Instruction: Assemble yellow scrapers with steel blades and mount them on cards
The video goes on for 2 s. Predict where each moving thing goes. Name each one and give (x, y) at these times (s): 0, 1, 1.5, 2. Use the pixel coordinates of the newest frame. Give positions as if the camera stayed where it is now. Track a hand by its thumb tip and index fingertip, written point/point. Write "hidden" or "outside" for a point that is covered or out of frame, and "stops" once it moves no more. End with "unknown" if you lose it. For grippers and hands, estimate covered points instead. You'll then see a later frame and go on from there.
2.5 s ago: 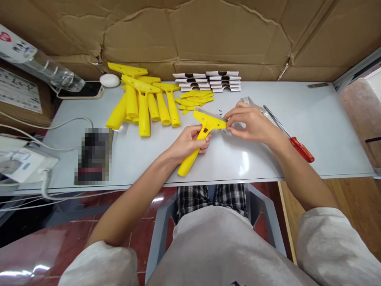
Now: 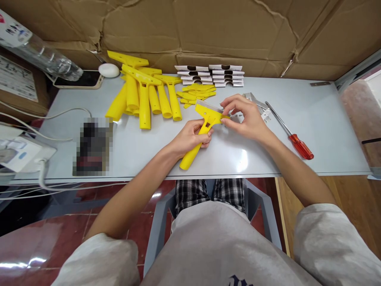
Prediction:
red-handled screwdriver: (291, 135) (307, 128) (275, 137) (274, 136)
left hand: (213, 142)/(209, 134) (208, 136)/(202, 126) (210, 138)/(206, 130) (212, 137)/(206, 131)
right hand: (220, 121)/(222, 117) (312, 136)/(313, 131) (286, 142)/(288, 139) (286, 141)/(287, 139)

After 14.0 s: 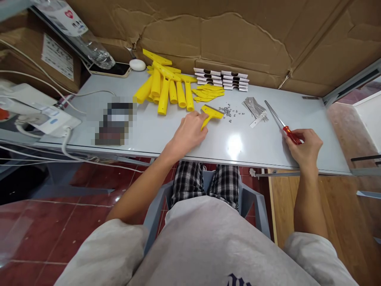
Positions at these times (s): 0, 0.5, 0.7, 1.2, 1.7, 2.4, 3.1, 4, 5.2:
yellow scraper with steel blade: (206, 122) (212, 129) (214, 133) (216, 132) (215, 133) (215, 133) (215, 133) (215, 135) (219, 138)
red-handled screwdriver: (284, 127) (280, 125) (279, 125) (278, 124) (273, 126) stops
right hand: (285, 136)/(290, 135) (283, 133)/(285, 131) (281, 133)/(284, 128) (279, 132)/(282, 126) (245, 132)/(240, 122) (230, 137)/(225, 127) (231, 138)/(225, 128) (236, 116)/(241, 117) (226, 117)/(223, 119)

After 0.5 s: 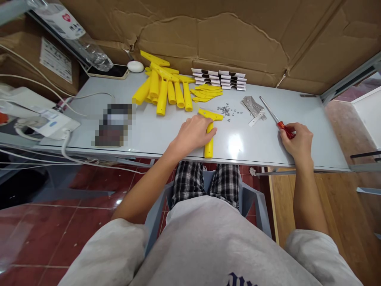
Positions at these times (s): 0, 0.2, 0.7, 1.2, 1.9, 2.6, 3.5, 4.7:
yellow scraper with steel blade: (211, 129) (213, 132) (215, 131) (214, 132) (214, 132) (214, 132) (214, 134) (218, 137)
right hand: (282, 131)/(284, 128) (280, 131)/(283, 126) (278, 130)/(281, 123) (244, 131)/(238, 120) (229, 136)/(224, 126) (230, 137)/(224, 127) (235, 115)/(240, 116) (225, 116)/(222, 118)

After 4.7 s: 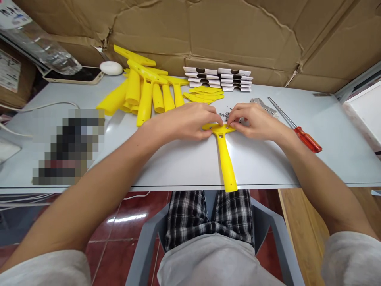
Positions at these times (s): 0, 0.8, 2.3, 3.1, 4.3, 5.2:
yellow scraper with steel blade: (223, 151) (220, 148) (214, 127) (223, 128) (225, 135) (228, 139)
small steel screw: hidden hidden hidden (245, 116) (248, 107) (233, 114)
left hand: (210, 130)/(219, 128) (208, 127)/(218, 123) (217, 129)/(224, 127) (230, 116)/(224, 104) (229, 121)/(234, 115) (238, 128)/(236, 119)
right hand: (231, 124)/(226, 127) (236, 119)/(228, 123) (244, 111)/(238, 113) (244, 121)/(247, 120) (254, 110)/(249, 110) (230, 115)/(230, 115)

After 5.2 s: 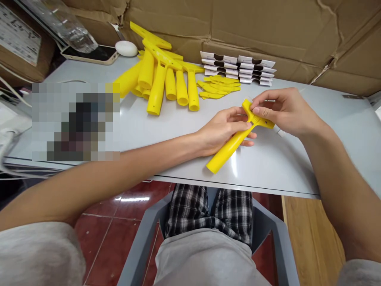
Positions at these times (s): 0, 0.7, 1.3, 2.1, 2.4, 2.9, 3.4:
yellow scraper with steel blade: (240, 137) (236, 134) (234, 130) (228, 123) stops
red-handled screwdriver: (340, 148) (340, 148) (318, 95) (306, 96) (318, 98) (316, 98) (319, 96)
small steel screw: (251, 110) (245, 106) (241, 102) (230, 94) stops
left hand: (255, 126)/(254, 115) (250, 122)/(243, 111) (248, 119)/(240, 108) (238, 107)/(228, 97) (240, 109)/(229, 98) stops
right hand: (248, 110)/(247, 110) (302, 126)/(315, 114) (312, 100)/(303, 91) (300, 105)/(291, 93) (309, 103)/(308, 94) (310, 101)/(308, 94) (312, 100)/(310, 92)

